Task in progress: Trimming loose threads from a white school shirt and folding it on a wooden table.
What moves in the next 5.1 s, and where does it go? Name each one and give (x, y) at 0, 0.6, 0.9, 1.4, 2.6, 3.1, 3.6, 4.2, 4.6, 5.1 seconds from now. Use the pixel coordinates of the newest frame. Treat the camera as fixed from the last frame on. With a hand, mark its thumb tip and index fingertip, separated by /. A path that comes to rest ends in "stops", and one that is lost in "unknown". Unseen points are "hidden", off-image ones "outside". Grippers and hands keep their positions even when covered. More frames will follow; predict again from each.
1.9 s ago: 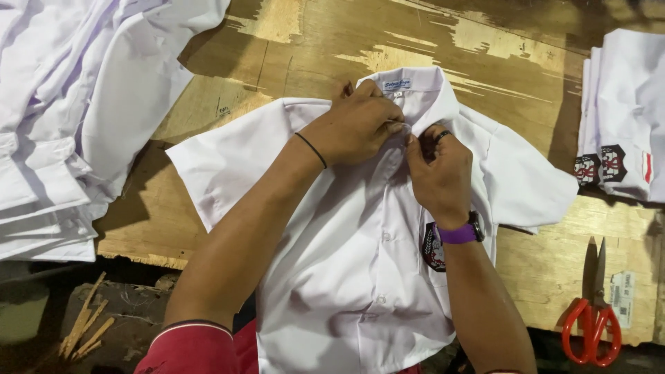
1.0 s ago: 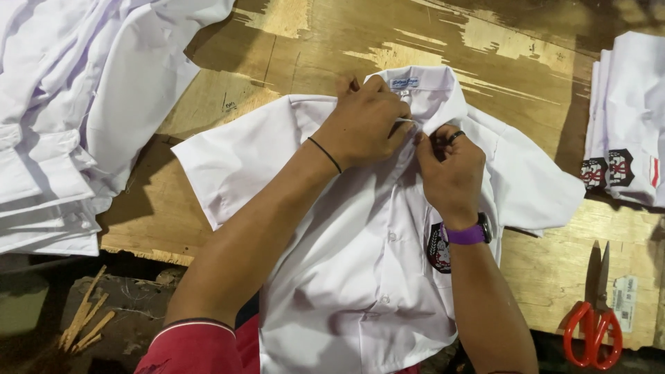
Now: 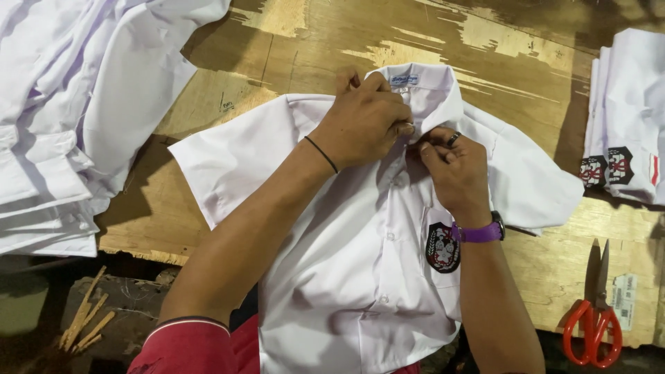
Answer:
left hand: (405, 122)/(396, 133) (404, 123)/(401, 133) (410, 129)/(411, 135) (410, 135)/(405, 140) (399, 131)/(398, 130) (398, 125)/(400, 126) (397, 125)/(402, 128) (401, 126)/(405, 126) (401, 123)/(405, 124) (394, 125)/(398, 130)
right hand: (421, 144)/(419, 146) (417, 141)/(419, 148) (418, 142)/(422, 154) (419, 138)/(416, 149) (423, 138)/(419, 137) (419, 134)/(415, 136) (409, 133)/(412, 139) (413, 135)/(413, 140) (416, 133)/(414, 132) (413, 133)/(410, 135)

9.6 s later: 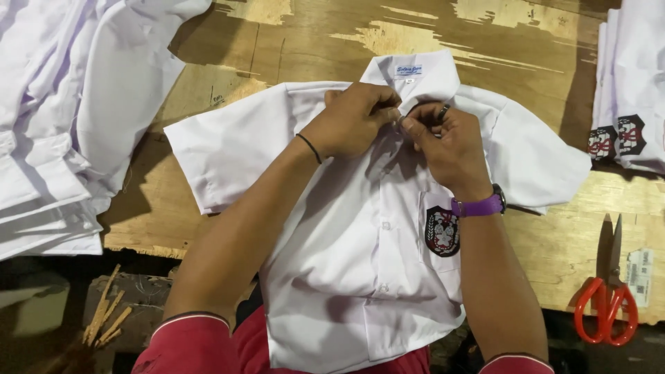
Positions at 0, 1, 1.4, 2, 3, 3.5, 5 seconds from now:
left hand: (395, 111)/(400, 117) (394, 118)/(398, 121) (391, 113)/(399, 113) (380, 98)/(381, 87) (383, 108)/(377, 105) (388, 101)/(388, 102) (384, 113)/(376, 111)
right hand: (407, 118)/(407, 120) (404, 119)/(408, 126) (413, 116)/(409, 122) (411, 122)/(426, 130) (405, 101)/(403, 98) (408, 118)/(415, 121) (402, 110)/(399, 106)

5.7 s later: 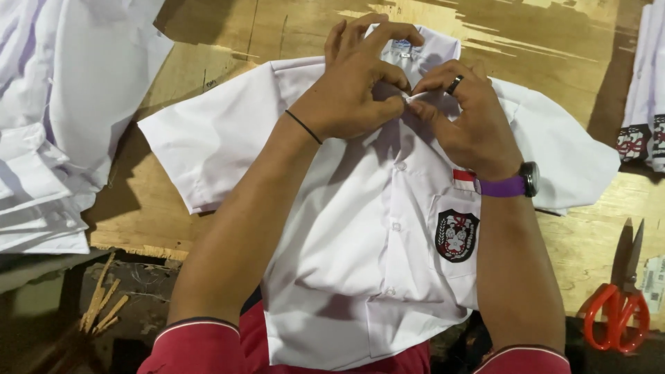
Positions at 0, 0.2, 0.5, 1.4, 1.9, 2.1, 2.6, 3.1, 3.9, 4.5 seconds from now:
left hand: (399, 103)/(403, 109) (399, 103)/(400, 111) (401, 103)/(394, 118) (374, 72)/(384, 74) (363, 59)/(386, 59) (365, 64)/(383, 65) (386, 86)/(399, 75) (392, 91)/(381, 92) (405, 70)/(406, 69) (401, 78)/(410, 53)
right hand: (410, 102)/(416, 93) (408, 111)/(419, 96) (405, 116)/(417, 100) (417, 107)/(431, 95) (454, 116)/(452, 122) (401, 109)/(414, 105) (414, 106)/(420, 113) (394, 113)/(426, 132) (466, 74)/(463, 63) (487, 70)/(477, 54)

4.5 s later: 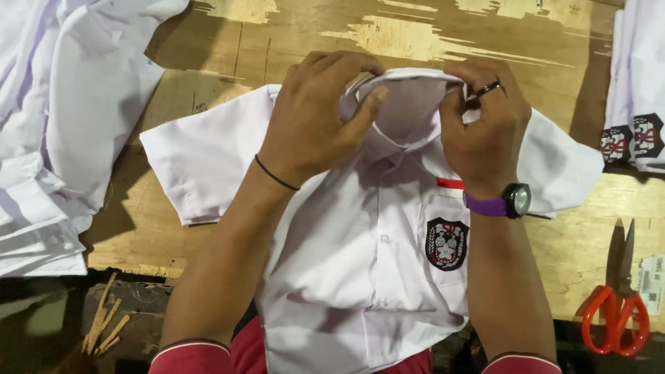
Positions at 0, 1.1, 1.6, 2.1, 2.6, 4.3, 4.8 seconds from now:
white short-sleeved school shirt with pocket badge: (374, 213) (375, 211) (375, 206) (375, 202) (369, 212) (388, 181) (383, 185)
left hand: (375, 98)/(383, 75) (357, 107)/(361, 75) (321, 76)/(311, 60) (404, 280)/(411, 217) (378, 307)/(403, 291) (361, 363)/(353, 337) (369, 369)/(336, 353)
right hand: (458, 86)/(447, 72) (444, 101)/(459, 60) (437, 98)/(451, 62) (385, 110)/(402, 100) (396, 123)/(412, 94) unknown

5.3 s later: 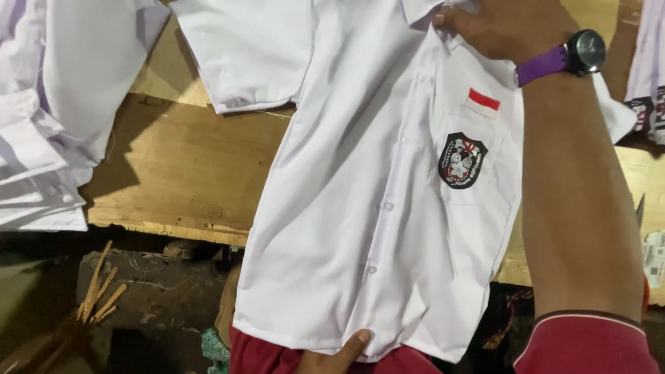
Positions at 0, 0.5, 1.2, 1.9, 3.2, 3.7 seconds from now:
white short-sleeved school shirt with pocket badge: (388, 156) (395, 154) (386, 149) (389, 140) (409, 150) (407, 149)
left hand: (366, 336)/(332, 308) (369, 333)/(334, 294) (351, 316)/(337, 299) (219, 205)/(218, 167) outside (201, 45)/outside

